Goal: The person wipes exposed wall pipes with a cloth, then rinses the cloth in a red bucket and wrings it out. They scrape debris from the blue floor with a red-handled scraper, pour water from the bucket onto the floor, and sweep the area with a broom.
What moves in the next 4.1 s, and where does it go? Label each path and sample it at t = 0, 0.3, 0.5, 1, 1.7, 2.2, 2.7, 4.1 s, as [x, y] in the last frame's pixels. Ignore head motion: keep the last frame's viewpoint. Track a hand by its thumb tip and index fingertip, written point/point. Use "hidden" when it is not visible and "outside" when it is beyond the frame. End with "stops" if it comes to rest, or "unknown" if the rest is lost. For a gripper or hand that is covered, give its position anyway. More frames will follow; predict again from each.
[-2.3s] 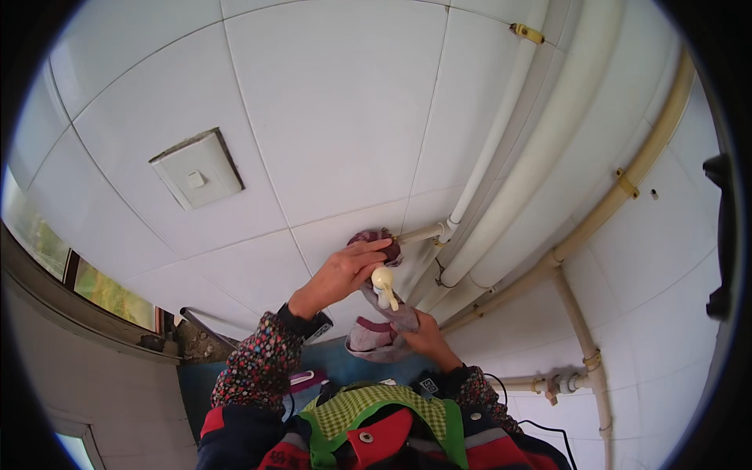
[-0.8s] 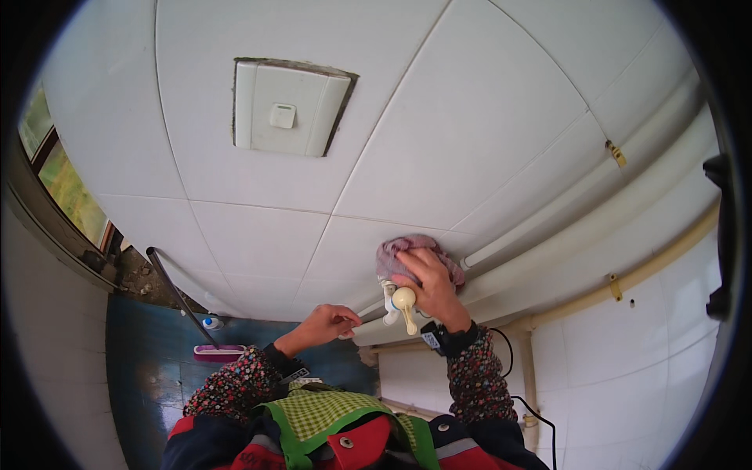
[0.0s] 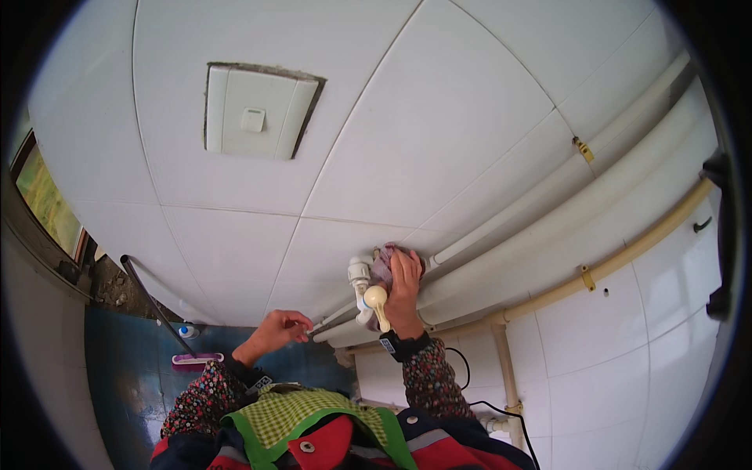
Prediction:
purple and gray patterned cloth: [390, 264] [395, 292] [407, 295] [348, 325] [376, 338] [319, 318] [358, 287] [336, 328]
left hand: [305, 328]/[310, 328] [286, 327]/[292, 327] [273, 329]/[279, 329] [325, 332]/[328, 322] [351, 343]/[354, 307] [296, 299]/[304, 296] [349, 309]/[360, 288] [325, 353]/[342, 340]
right hand: [385, 278]/[393, 253] [423, 281]/[422, 262] [423, 277]/[426, 256] [389, 303]/[388, 281] [387, 290]/[379, 278] [358, 341]/[357, 321] [349, 341]/[349, 318] [363, 332]/[367, 309]

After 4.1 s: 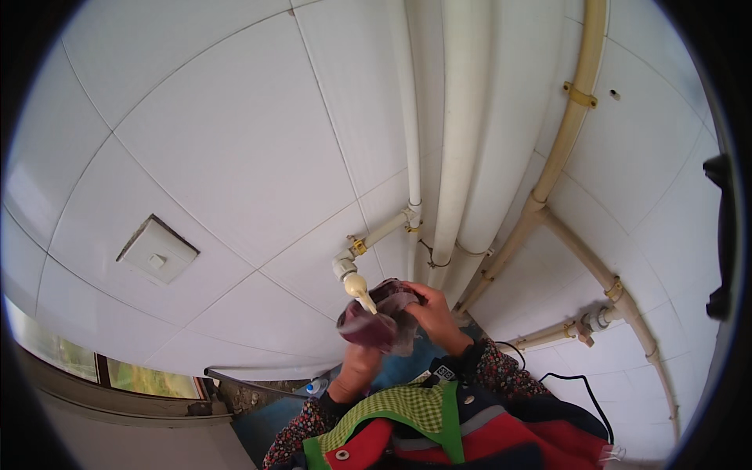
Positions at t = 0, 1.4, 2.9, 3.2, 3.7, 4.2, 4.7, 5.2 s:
purple and gray patterned cloth: [380, 321] [514, 210] [573, 299] [538, 257] [533, 167] [521, 219] [534, 252] [516, 251]
left hand: [384, 348]/[389, 329] [475, 276]/[481, 275] [541, 320]/[536, 328] [511, 285]/[513, 292] [488, 225]/[498, 230] [480, 274]/[490, 279] [458, 309]/[465, 314] [445, 322]/[453, 326]
right hand: [407, 310]/[399, 286] [576, 175]/[566, 135] [595, 279]/[603, 253] [557, 239]/[559, 218] [552, 120]/[594, 119] [532, 199]/[560, 183] [538, 229]/[535, 209] [516, 231]/[516, 215]

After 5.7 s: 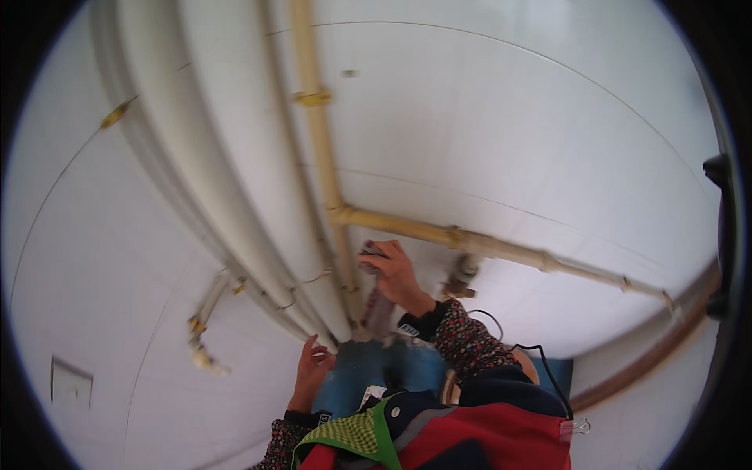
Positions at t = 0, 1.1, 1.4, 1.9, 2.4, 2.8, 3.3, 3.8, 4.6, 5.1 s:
purple and gray patterned cloth: [377, 296] [480, 311] [482, 310] [490, 309] [432, 334] [462, 356] [490, 350] [523, 307] [518, 307] [460, 305]
left hand: [336, 356]/[319, 335] [462, 342]/[463, 329] [453, 341]/[454, 330] [458, 346]/[459, 329] [418, 365]/[419, 356] [436, 381]/[439, 370] [439, 376]/[443, 365] [489, 349]/[495, 339] [464, 341]/[471, 332] [425, 357]/[426, 348]
right hand: [383, 271]/[364, 259] [507, 256]/[509, 239] [509, 267]/[506, 245] [530, 260]/[531, 238] [444, 303]/[440, 292] [484, 305]/[484, 293] [543, 330]/[546, 314] [555, 279]/[552, 260] [565, 289]/[577, 271] [492, 282]/[506, 259]

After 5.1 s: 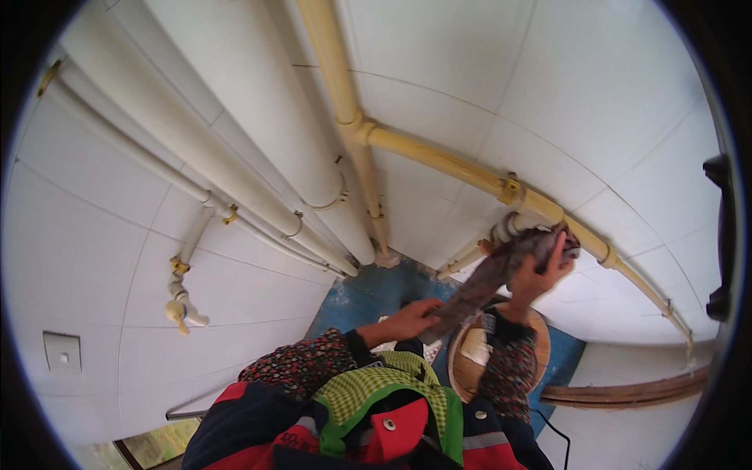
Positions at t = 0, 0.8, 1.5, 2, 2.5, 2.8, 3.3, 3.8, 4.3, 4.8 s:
purple and gray patterned cloth: [493, 270] [439, 339] [338, 411] [470, 412] [629, 351] [658, 348] [653, 323] [653, 324] [655, 327] [673, 373]
left hand: [439, 320]/[444, 307] [367, 354]/[374, 344] [293, 399]/[301, 392] [421, 371]/[424, 365] [629, 274]/[642, 269] [646, 289]/[657, 290] [651, 300]/[662, 301] [643, 299]/[653, 302] [647, 307]/[656, 308] [639, 361]/[651, 367]
right hand: [538, 254]/[562, 233] [497, 341]/[507, 320] [365, 441]/[359, 427] [496, 437]/[505, 427] [621, 386]/[621, 377] [671, 375]/[676, 368] [673, 313]/[671, 321] [669, 317]/[666, 324] [668, 326]/[668, 332] unknown

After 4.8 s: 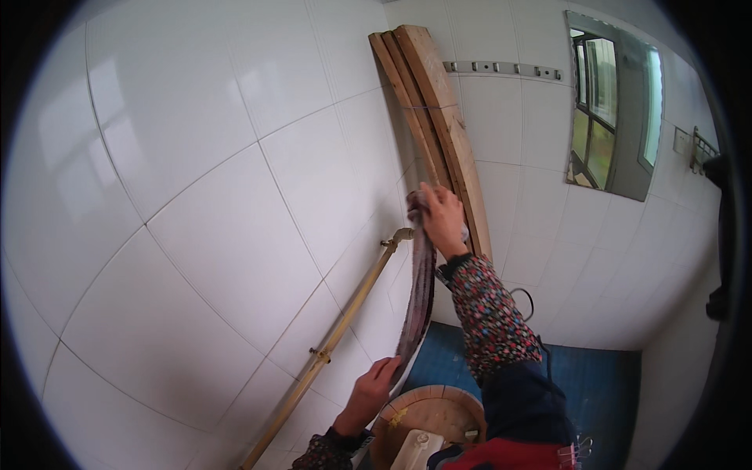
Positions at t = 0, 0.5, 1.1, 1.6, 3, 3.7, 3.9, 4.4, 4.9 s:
purple and gray patterned cloth: [421, 288] [419, 297] [442, 386] outside outside outside stops
left hand: [389, 377]/[397, 358] [395, 369]/[399, 358] [413, 417]/[413, 406] outside unknown
right hand: [428, 212]/[427, 191] [440, 232]/[426, 223] [458, 353]/[439, 348] outside [350, 466]/[353, 469] outside outside outside outside

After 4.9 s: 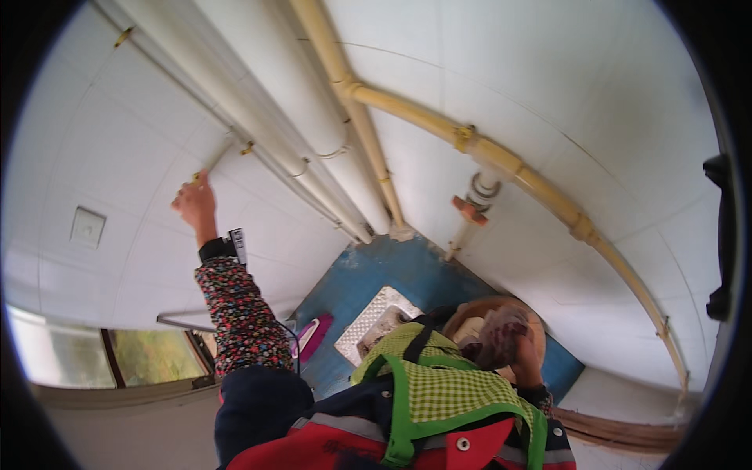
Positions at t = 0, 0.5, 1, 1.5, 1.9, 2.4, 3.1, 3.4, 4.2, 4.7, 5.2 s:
purple and gray patterned cloth: [497, 337] [496, 337] [512, 351] [526, 374] [531, 374] [512, 380] [484, 381] [445, 414] outside outside outside
left hand: [203, 173]/[192, 187] [193, 186]/[191, 180] [470, 285]/[477, 270] [434, 243]/[442, 227] [413, 249]/[433, 234] [485, 366]/[498, 367] [496, 350]/[495, 358] [466, 389]/[464, 389] outside outside outside
right hand: [511, 333]/[506, 321] [503, 328]/[501, 318] [520, 343]/[521, 332] [543, 369]/[543, 359] [545, 368]/[546, 358] [525, 397]/[532, 382] [481, 404]/[490, 398] [431, 437]/[443, 431] outside outside outside

